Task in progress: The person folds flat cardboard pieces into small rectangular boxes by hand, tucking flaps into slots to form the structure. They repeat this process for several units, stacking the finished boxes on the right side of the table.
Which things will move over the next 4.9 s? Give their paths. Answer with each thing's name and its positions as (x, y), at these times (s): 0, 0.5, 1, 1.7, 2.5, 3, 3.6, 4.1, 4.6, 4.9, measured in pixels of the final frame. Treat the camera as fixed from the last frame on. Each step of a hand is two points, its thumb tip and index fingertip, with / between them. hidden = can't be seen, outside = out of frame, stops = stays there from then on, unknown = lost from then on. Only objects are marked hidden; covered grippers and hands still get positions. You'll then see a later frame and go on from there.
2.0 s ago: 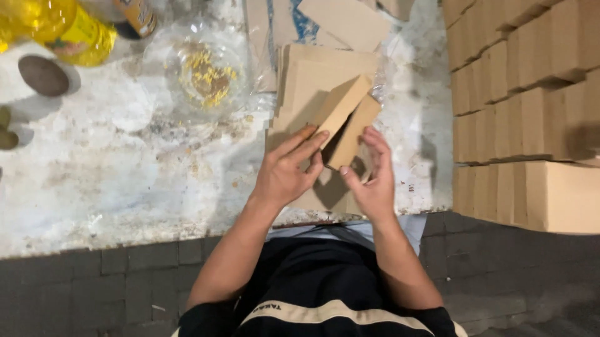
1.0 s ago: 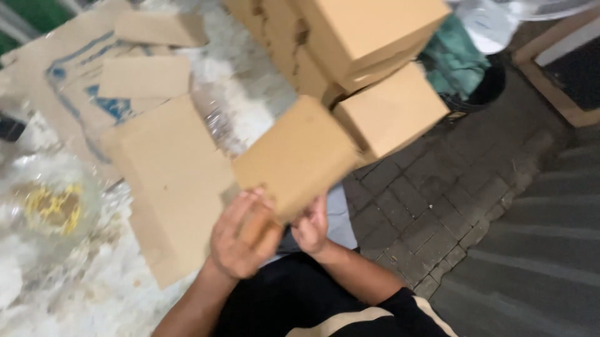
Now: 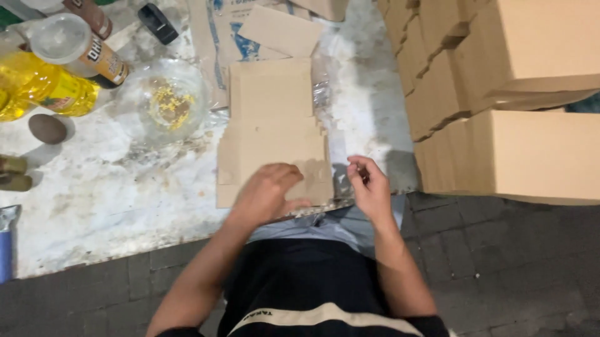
folding cardboard box with one hole: (272, 133) (272, 133) (270, 136) (265, 134) (271, 127) (268, 147) (281, 108) (272, 108) stops
left hand: (312, 201)/(303, 178) (303, 199)/(302, 183) (270, 202)/(277, 201) (287, 191)/(287, 195) (303, 180)/(303, 162) (239, 186)/(207, 173) (253, 165)/(257, 161) (286, 171)/(275, 161) stops
right hand: (351, 168)/(350, 161) (321, 154)/(319, 143) (310, 165)/(311, 163) (294, 187)/(301, 170) (304, 183)/(308, 172) (330, 157)/(330, 158) (292, 177)/(293, 176) (295, 171)/(296, 167) stops

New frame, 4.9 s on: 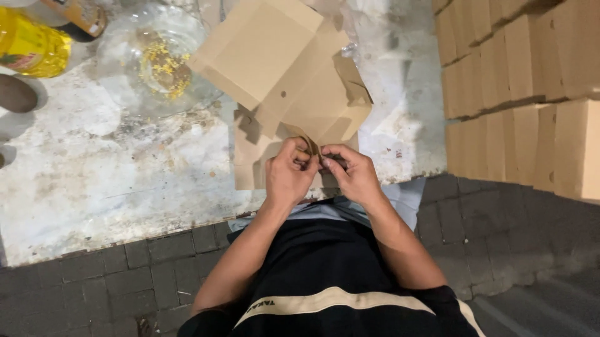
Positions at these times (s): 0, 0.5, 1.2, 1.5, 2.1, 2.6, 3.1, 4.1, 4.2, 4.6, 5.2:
folding cardboard box with one hole: (289, 82) (309, 81) (318, 95) (309, 98) (302, 102) (290, 111) (288, 135) (335, 114) (347, 113) (358, 106) (340, 134)
left hand: (315, 159)/(307, 150) (310, 148)/(303, 151) (317, 133)/(304, 123) (364, 120)/(336, 107) (366, 123)/(339, 111) (316, 128)/(319, 122) (329, 153)/(330, 149) (285, 136)/(260, 127) (286, 134)/(253, 111) (309, 141)/(283, 109) (310, 169)/(314, 165)
right hand: (327, 160)/(321, 151) (321, 163)/(315, 143) (336, 146)/(376, 133) (324, 160)/(372, 136) (323, 166)/(354, 148) (347, 142)/(346, 150) (335, 143)/(338, 151) (369, 136)/(368, 130) (376, 133)/(373, 129) (375, 122)/(388, 109) (352, 140)/(358, 144)

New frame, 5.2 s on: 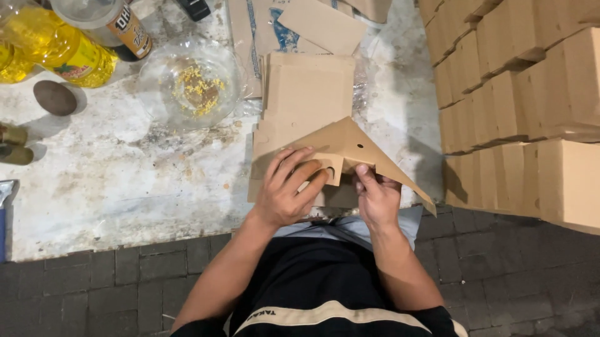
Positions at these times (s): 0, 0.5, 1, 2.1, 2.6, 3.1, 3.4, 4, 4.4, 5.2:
folding cardboard box with one hole: (352, 154) (368, 178) (370, 178) (352, 171) (342, 181) (347, 171) (337, 155) (318, 156) (317, 163) (313, 164)
left hand: (326, 179)/(329, 177) (347, 173)/(345, 171) (347, 186)/(358, 175) (294, 152)/(303, 163) (298, 161)/(309, 159) (314, 146)/(315, 149) (361, 162)/(339, 149) (353, 171)/(352, 171) (353, 177)/(351, 178) (350, 182)/(348, 179)
right hand: (360, 163)/(365, 167) (355, 178)/(355, 176) (350, 189)/(353, 177) (406, 160)/(393, 143) (379, 160)/(374, 154) (381, 165)/(398, 151) (378, 163)/(391, 160) (364, 178)/(367, 176) (356, 179)/(360, 178) (358, 178)/(357, 180)

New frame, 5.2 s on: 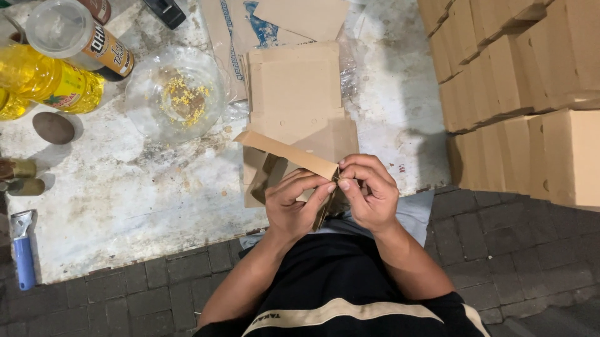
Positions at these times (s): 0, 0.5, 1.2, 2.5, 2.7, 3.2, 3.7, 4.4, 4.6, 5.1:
folding cardboard box with one hole: (292, 168) (291, 168) (324, 171) (346, 134) (348, 135) (346, 134) (319, 133) (329, 145) (330, 145) (333, 135)
left hand: (333, 183)/(329, 181) (327, 172)/(327, 177) (272, 154)/(251, 144) (324, 173)/(324, 172) (327, 173)/(328, 172) (320, 169)/(317, 166) (265, 152)/(260, 141) (311, 187)/(309, 174) (323, 186)/(320, 175) (362, 184)/(377, 171)
right hand: (342, 177)/(342, 178) (326, 188)/(338, 178) (365, 156)/(380, 160) (339, 171)/(340, 171) (338, 168)/(342, 165) (326, 178)/(315, 165) (367, 157)/(385, 136) (327, 183)/(329, 146) (327, 189)/(332, 147) (382, 183)/(392, 144)

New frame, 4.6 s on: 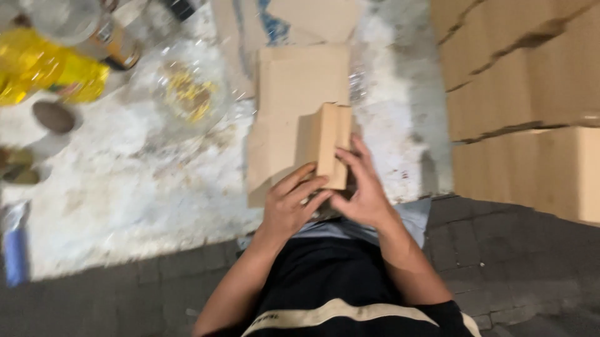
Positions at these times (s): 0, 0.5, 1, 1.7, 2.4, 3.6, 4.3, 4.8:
folding cardboard box with one hole: (333, 147) (337, 137) (559, 180) outside outside outside outside hidden
folding cardboard box with two holes: (292, 122) (292, 122) (292, 122) (292, 122) (292, 122) (312, 111) (300, 122) (290, 122)
left hand: (329, 188)/(327, 177) (371, 189)/(385, 176) (596, 231)/outside (374, 212)/(380, 179) (342, 205)/(345, 191) (339, 190)/(335, 191) (325, 180)/(323, 167) (324, 175)/(326, 159)
right hand: (332, 192)/(340, 149) (389, 188)/(399, 150) (350, 187)/(352, 179) (385, 168)/(381, 162) (368, 166)/(371, 150) (350, 152)/(346, 145) (337, 174)/(341, 156) (333, 173)/(340, 151)

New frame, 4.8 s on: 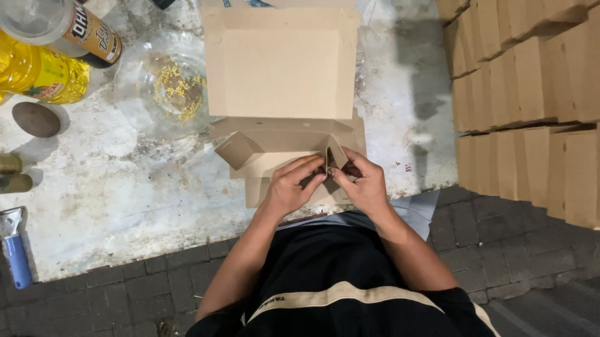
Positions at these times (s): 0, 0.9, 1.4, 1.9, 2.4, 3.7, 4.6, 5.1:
folding cardboard box with two holes: (286, 117) (303, 100) (291, 108) (295, 101) (313, 91) (314, 89) (312, 103) (314, 123)
left hand: (323, 174)/(325, 158) (325, 155)/(328, 145) (280, 165)/(246, 155) (285, 158)/(270, 145) (310, 169)/(303, 173) (315, 169)/(306, 153) (276, 164)/(268, 162) (359, 148)/(342, 133)
right hand: (333, 170)/(339, 147) (324, 169)/(333, 161) (358, 132)/(365, 129) (319, 180)/(313, 179) (333, 163)/(335, 157) (321, 163)/(314, 154) (367, 164)/(397, 129) (332, 169)/(361, 133)

